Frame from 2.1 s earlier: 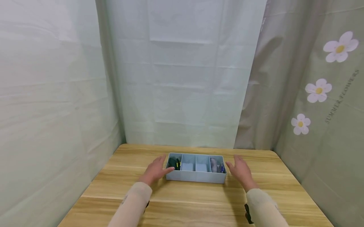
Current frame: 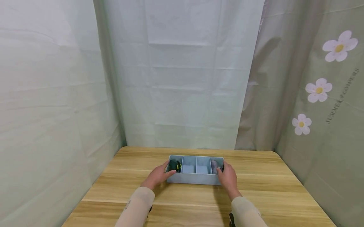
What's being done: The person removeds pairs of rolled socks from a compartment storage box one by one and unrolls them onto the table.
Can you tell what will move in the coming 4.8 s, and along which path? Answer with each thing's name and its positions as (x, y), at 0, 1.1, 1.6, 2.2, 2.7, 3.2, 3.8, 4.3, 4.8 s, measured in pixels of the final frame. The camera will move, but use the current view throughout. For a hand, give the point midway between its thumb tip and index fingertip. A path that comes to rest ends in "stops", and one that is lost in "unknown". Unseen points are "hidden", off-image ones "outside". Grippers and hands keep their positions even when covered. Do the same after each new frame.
right hand: (216, 165) (215, 168) (211, 166) (210, 172) (211, 168) (210, 171) (211, 171) (210, 170) (213, 163)

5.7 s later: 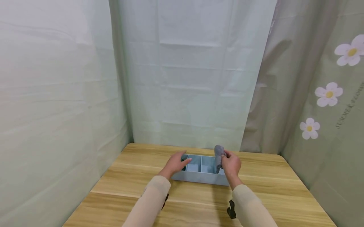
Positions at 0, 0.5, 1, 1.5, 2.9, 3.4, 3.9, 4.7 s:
grey pair of socks: (219, 157) (209, 154) (204, 158) (204, 168) (208, 190) (210, 198) (212, 210) (211, 215)
left hand: (183, 156) (203, 155) (196, 156) (196, 166) (196, 187) (198, 195) (199, 206) (199, 210)
right hand: (217, 154) (207, 153) (205, 154) (202, 159) (206, 185) (209, 193) (211, 204) (207, 213)

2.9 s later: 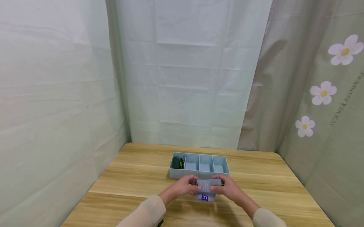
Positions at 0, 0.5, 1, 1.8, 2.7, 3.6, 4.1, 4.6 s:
grey pair of socks: (206, 189) (209, 196) (210, 208) (210, 213) (209, 213) (210, 210) stops
left hand: (195, 186) (197, 194) (198, 205) (198, 209) (192, 208) (196, 214) (197, 217) (198, 220)
right hand: (205, 184) (208, 192) (210, 202) (206, 212) (206, 206) (206, 199) (207, 195) (207, 194)

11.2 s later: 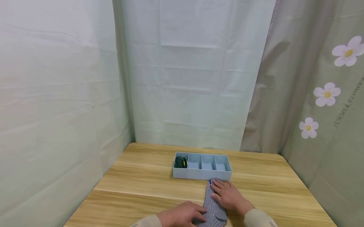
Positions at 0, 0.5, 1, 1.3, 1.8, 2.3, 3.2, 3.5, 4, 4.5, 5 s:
left hand: (198, 226) (189, 221) (192, 223) (189, 219) (181, 210) (183, 201) (187, 203) (187, 201) (186, 199) (186, 196) (194, 195)
right hand: (205, 191) (213, 189) (214, 193) (219, 195) (225, 199) (226, 197) (225, 201) (225, 202) (226, 205) (226, 209) (223, 205)

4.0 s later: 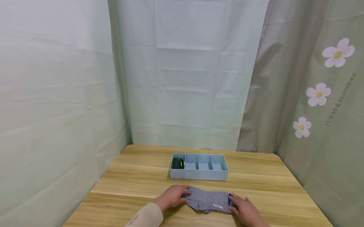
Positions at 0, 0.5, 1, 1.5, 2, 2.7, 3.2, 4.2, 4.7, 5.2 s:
grey pair of socks: (206, 200) (207, 200) (209, 201) (208, 200) (208, 200) (209, 202) (210, 203) (213, 204) stops
left hand: (183, 199) (184, 196) (191, 195) (194, 200) (194, 199) (198, 202) (200, 203) (204, 205) (207, 207) (200, 201)
right hand: (223, 204) (223, 208) (220, 204) (220, 209) (220, 213) (216, 213) (215, 219) (211, 207) (214, 211) (220, 201)

